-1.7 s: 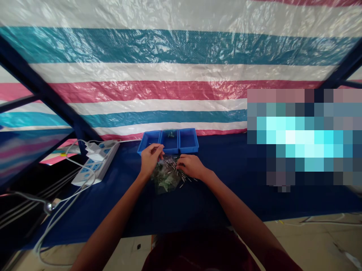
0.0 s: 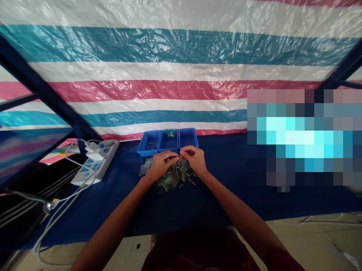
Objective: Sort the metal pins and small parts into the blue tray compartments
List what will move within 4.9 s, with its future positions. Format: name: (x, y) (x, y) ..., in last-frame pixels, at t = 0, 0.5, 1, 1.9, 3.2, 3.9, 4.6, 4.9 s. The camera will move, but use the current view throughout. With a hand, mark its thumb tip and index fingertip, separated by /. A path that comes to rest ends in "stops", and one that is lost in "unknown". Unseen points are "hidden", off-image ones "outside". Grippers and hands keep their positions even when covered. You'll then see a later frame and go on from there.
silver metal pin: (180, 156) (179, 155) (176, 153) stops
left hand: (179, 158)/(179, 158) (178, 157)/(177, 157) (173, 153)/(173, 154) (173, 152)/(172, 151) (172, 152)/(171, 151) (172, 151)/(171, 152) (171, 152)/(171, 153) (172, 153)/(171, 149)

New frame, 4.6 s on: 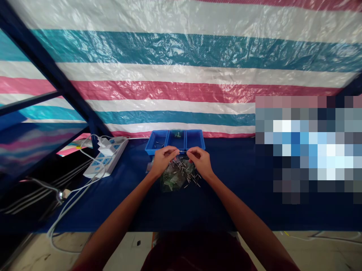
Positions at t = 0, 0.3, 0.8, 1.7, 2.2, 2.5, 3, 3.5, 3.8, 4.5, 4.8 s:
silver metal pin: (183, 152) (183, 150) (185, 153) (186, 152) (183, 155) (183, 156) (185, 151) (184, 149) (165, 145) (161, 143) (160, 143)
left hand: (180, 151)/(178, 152) (180, 152)/(179, 149) (181, 154)/(181, 150) (178, 149)/(180, 145) (183, 153)/(183, 146) (182, 153)/(183, 146) (182, 153)/(180, 152) (179, 152)/(180, 155) (164, 144)/(165, 146) (160, 144)/(161, 146) (160, 143)/(161, 146)
right hand: (187, 152)/(188, 154) (188, 151)/(188, 154) (187, 152)/(188, 155) (189, 151)/(187, 154) (185, 156)/(183, 155) (184, 156)/(183, 157) (190, 150)/(190, 153) (194, 147)/(191, 156) stops

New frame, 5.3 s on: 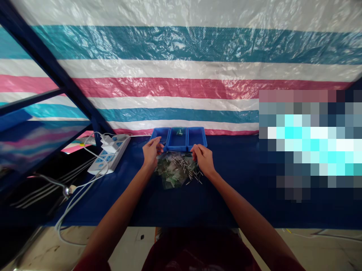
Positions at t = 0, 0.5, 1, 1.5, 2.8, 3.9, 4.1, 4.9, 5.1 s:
small clear plastic bag: hidden hidden (192, 157) (187, 150) stops
left hand: (161, 139)/(162, 139) (172, 143)/(174, 143) (173, 144)/(175, 144) (182, 150)/(183, 148) (181, 148)/(183, 152) (183, 151)/(183, 152) stops
right hand: (194, 146)/(191, 153) (190, 158)/(190, 156) (192, 155)/(191, 156) (192, 147)/(193, 148) stops

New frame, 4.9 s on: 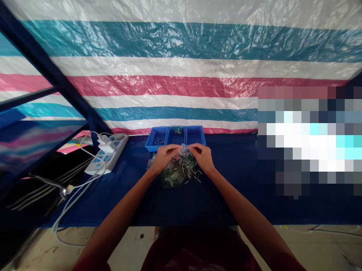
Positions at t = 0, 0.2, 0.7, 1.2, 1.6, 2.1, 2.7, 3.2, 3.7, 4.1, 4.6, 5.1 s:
small clear plastic bag: (184, 150) (184, 148) (184, 149) (185, 150) (190, 141) (195, 128) (196, 128) (197, 128) (196, 128) (194, 137) stops
left hand: (181, 150)/(182, 149) (181, 149)/(181, 148) (181, 149)/(181, 150) (181, 150)/(182, 150) (179, 148)/(181, 145) (179, 147)/(180, 147) (178, 147)/(180, 147) (178, 147)/(180, 147) (178, 148)/(180, 147) (178, 147)/(180, 147) (175, 146)/(178, 145) (175, 155)/(178, 154)
right hand: (189, 148)/(188, 149) (188, 148)/(187, 149) (186, 150)/(187, 153) (188, 148)/(187, 148) (193, 139)/(191, 142) (198, 127)/(195, 127) (199, 127)/(195, 126) (199, 128)/(196, 128) (197, 127)/(195, 126) (197, 123)/(195, 123) (188, 144)/(186, 145) (188, 149)/(186, 150)

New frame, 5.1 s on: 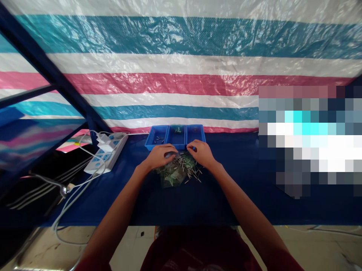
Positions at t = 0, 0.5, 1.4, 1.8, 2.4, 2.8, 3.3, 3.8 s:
left hand: (175, 155)/(178, 153) (176, 151)/(178, 153) (178, 151)/(179, 153) (177, 148)/(178, 148) (174, 145)/(177, 144) (178, 147)/(180, 146) (182, 152)/(183, 150) (183, 153)/(184, 153)

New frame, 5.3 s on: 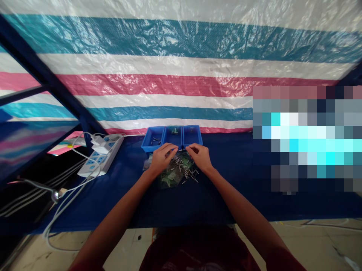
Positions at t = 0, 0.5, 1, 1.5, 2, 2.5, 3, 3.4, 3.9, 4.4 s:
silver metal pin: (182, 151) (182, 150) (182, 150) (182, 149) (181, 149) (180, 149) (178, 146) (180, 147) (178, 147) (177, 145)
left hand: (177, 150)/(178, 149) (178, 151)/(178, 150) (179, 152)/(179, 152) (178, 151)/(178, 151) (177, 151)/(178, 151) (178, 149)/(178, 149) (175, 147)/(176, 147) (177, 151)/(181, 148) (174, 148)/(177, 143) (171, 145)/(174, 141)

